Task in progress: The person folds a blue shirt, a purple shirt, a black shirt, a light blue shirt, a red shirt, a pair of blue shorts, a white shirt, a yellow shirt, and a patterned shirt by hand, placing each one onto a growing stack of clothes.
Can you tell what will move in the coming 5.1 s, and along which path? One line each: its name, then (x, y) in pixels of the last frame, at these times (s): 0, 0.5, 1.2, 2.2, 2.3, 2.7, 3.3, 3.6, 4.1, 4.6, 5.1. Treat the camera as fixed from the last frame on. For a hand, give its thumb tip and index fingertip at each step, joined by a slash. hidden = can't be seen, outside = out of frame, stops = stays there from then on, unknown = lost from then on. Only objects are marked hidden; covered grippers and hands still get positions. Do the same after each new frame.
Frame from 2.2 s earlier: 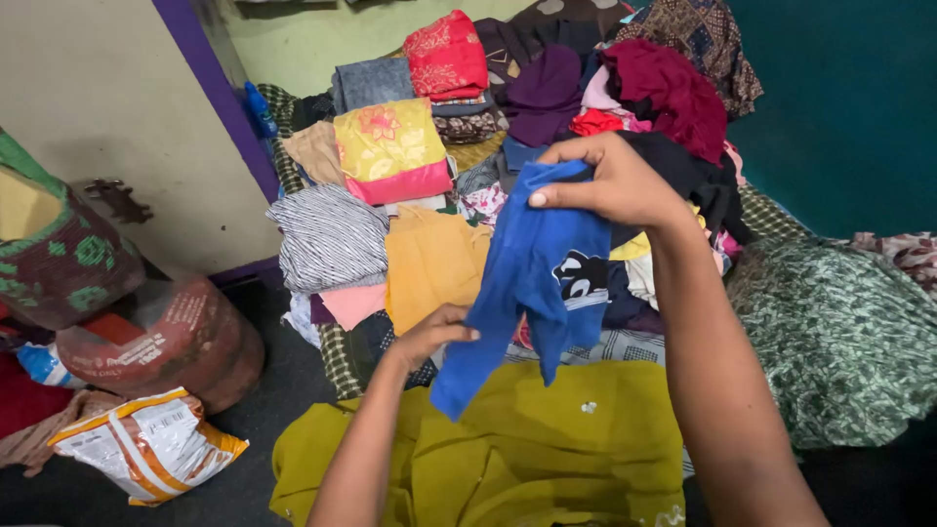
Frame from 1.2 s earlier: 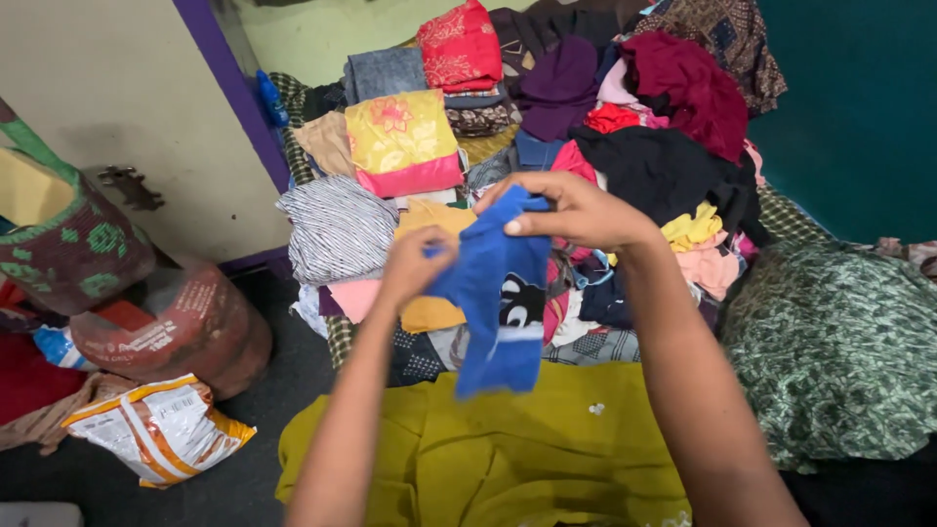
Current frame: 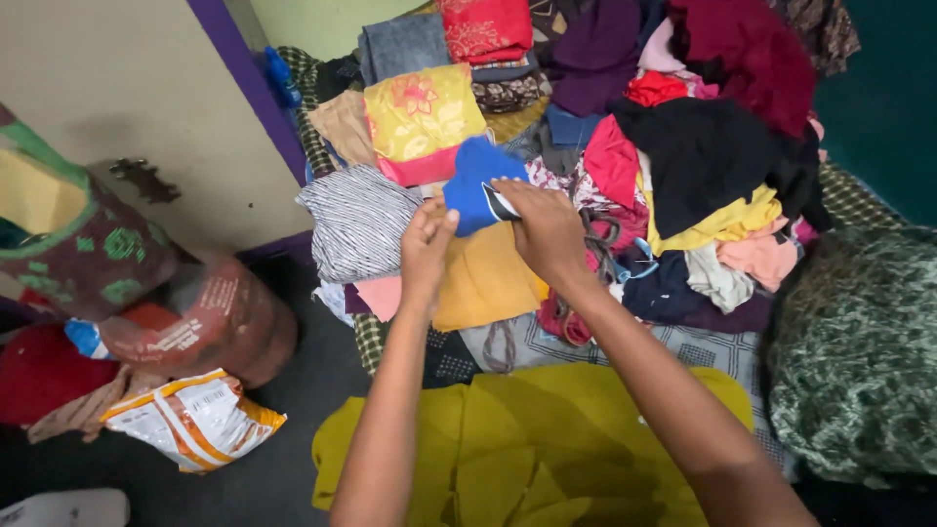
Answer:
blue shirt with cartoon print: (483, 186) (462, 257) (459, 239) (461, 237) (462, 238) (461, 255) (460, 241) stops
black shirt: (707, 158) (707, 158) (707, 158) (707, 158) (707, 158) (707, 158) (707, 158) (707, 158) (707, 158) (653, 165) (569, 226)
left hand: (458, 217)/(453, 203) (433, 298)/(432, 292) (464, 263)/(456, 238) (463, 268)/(458, 243) (465, 269)/(459, 243) (472, 266)/(461, 233) (622, 254)/(600, 208) (592, 289)/(593, 269) (626, 277)/(624, 252) (639, 204)/(613, 190) (510, 266)/(507, 263)
right hand: (513, 220)/(492, 189) (490, 307)/(470, 292) (467, 265)/(473, 236) (470, 265)/(478, 236) (469, 266)/(477, 238) (485, 294)/(485, 256) (640, 196)/(675, 166) (668, 199)/(670, 182) (672, 216)/(712, 177) (677, 218)/(685, 196) (565, 325)/(547, 306)

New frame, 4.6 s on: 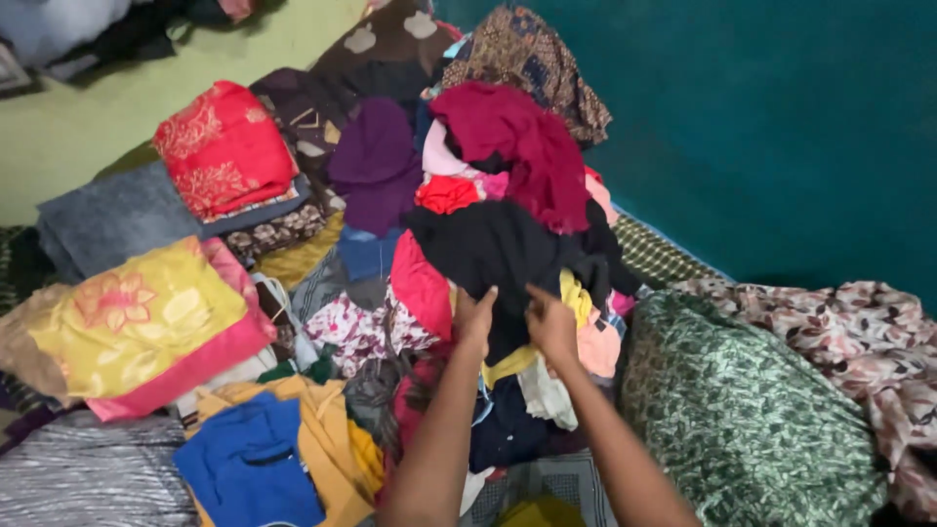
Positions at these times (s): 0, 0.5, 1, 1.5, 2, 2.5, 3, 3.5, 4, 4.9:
purple shirt: (376, 164) (376, 164) (376, 164) (376, 164) (376, 164) (372, 350) (375, 339) (334, 420) (334, 485) (346, 484)
black shirt: (490, 261) (405, 387) (362, 460) (381, 408) (417, 489) outside outside stops
left hand: (495, 289)/(466, 277) (359, 431)/(358, 424) (340, 474)/(325, 440) (406, 415)/(408, 399) outside (370, 405)/(345, 372) (352, 349)/(344, 349) (178, 434)/(179, 420) outside/(184, 503) (257, 499)/(228, 495)
right hand: (532, 307)/(533, 281) (430, 520)/(405, 494) (376, 517)/(362, 480) (427, 362)/(442, 335) (460, 430)/(443, 403) (410, 462)/(393, 424) (424, 363)/(415, 346) (499, 296)/(492, 282) (484, 381)/(463, 355) (432, 412)/(429, 386)

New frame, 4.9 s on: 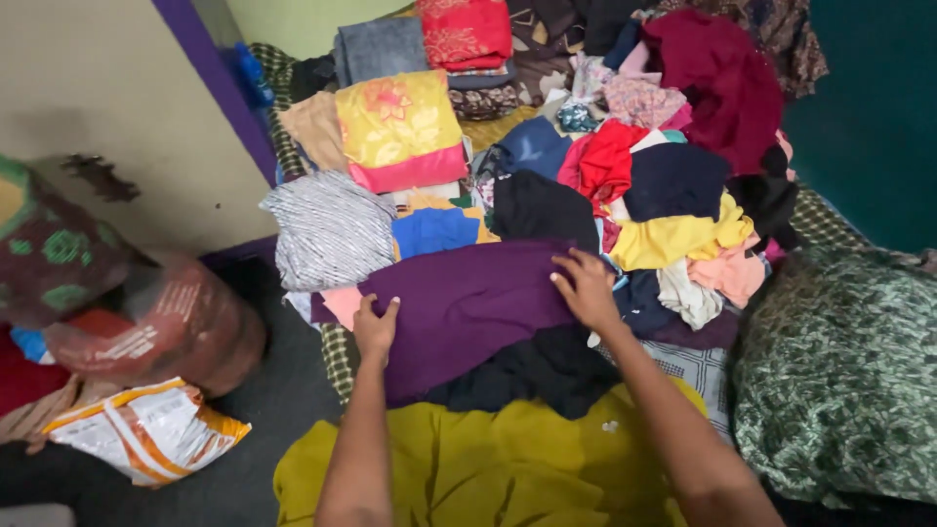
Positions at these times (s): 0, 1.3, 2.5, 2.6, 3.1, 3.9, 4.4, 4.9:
purple shirt: (468, 310) (457, 256) (495, 309) (490, 308) (489, 300) (447, 309) (440, 315) (443, 318)
left hand: (397, 301)/(374, 294) (349, 226)/(341, 208) (492, 311)/(483, 280) (482, 329)/(480, 295) (422, 318)/(360, 322) (400, 335)/(405, 336) (399, 320)/(413, 328) (414, 304)/(400, 289)
right hand: (553, 279)/(556, 259) (549, 218)/(560, 200) (497, 319)/(498, 284) (514, 312)/(520, 274) (579, 293)/(605, 271) (468, 295)/(467, 265) (455, 304)/(449, 286) (474, 289)/(468, 284)

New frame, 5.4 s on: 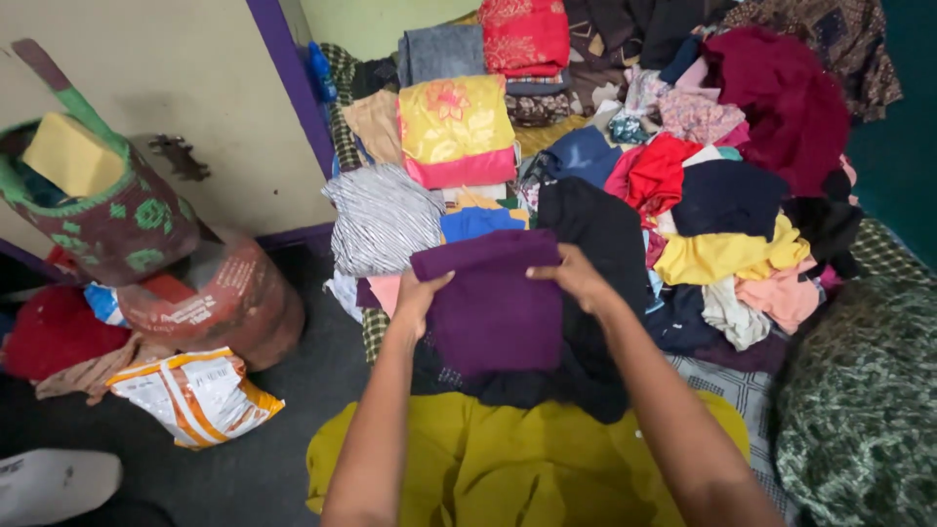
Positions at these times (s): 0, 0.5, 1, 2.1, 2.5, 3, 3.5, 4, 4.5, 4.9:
purple shirt: (490, 300) (495, 309) (507, 322) (483, 217) stops
left hand: (451, 274)/(446, 262) (435, 313)/(446, 308) (497, 325)/(489, 300) (485, 254)/(478, 226) stops
right hand: (528, 275)/(521, 256) (557, 299)/(538, 293) (531, 324)/(529, 302) (486, 249)/(496, 219) stops

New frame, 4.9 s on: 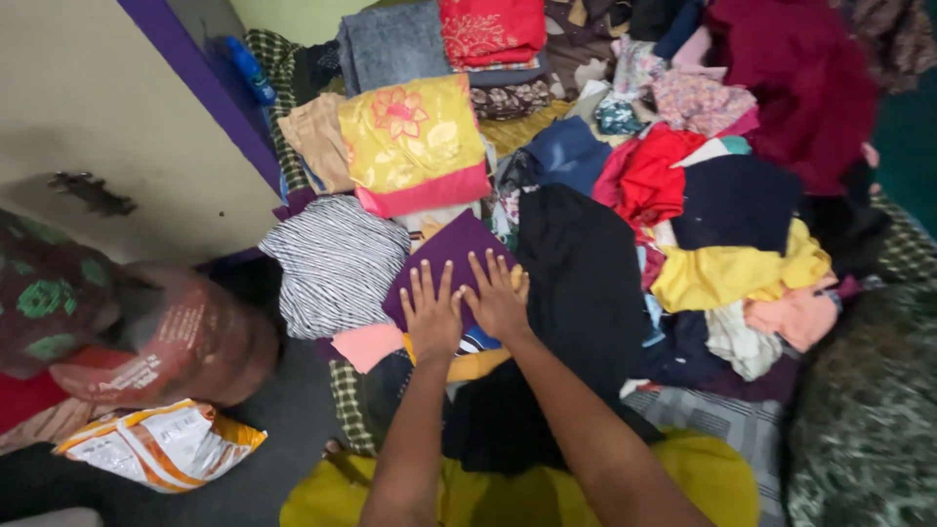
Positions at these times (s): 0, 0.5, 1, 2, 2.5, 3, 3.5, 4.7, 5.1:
purple shirt: (454, 274) (386, 497) stops
black shirt: (578, 307) (557, 344) (581, 394) (572, 457) (511, 413) (504, 477) (480, 483) (515, 448) (628, 427)
left hand: (460, 293)/(447, 262) (496, 341)/(479, 306) (550, 300)/(557, 264) (276, 64)/(273, 11) (203, 86)/(189, 44) (159, 162)/(151, 134) (204, 232)/(201, 215) (413, 209)/(391, 186) outside
right hand: (464, 290)/(474, 254) (572, 305)/(589, 263) (555, 309)/(558, 296) (713, 124)/(736, 71) (663, 205)/(669, 158) (697, 246)/(686, 203) (687, 271)/(710, 255) (602, 191)/(606, 163) unknown

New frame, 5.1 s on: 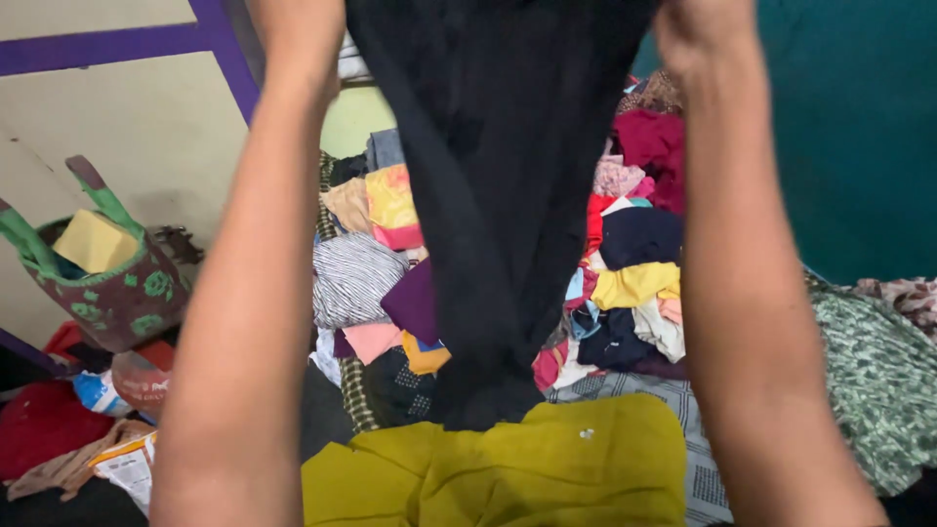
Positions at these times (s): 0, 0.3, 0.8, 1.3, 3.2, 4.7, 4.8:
black shirt: (495, 183) (494, 178) (493, 197) (476, 270) (396, 257) (499, 304) (493, 268)
left hand: outside outside (372, 51)/(372, 31) (446, 141)/(444, 117) (348, 101)/(316, 111) (412, 224)/(414, 226) (379, 179)/(397, 176)

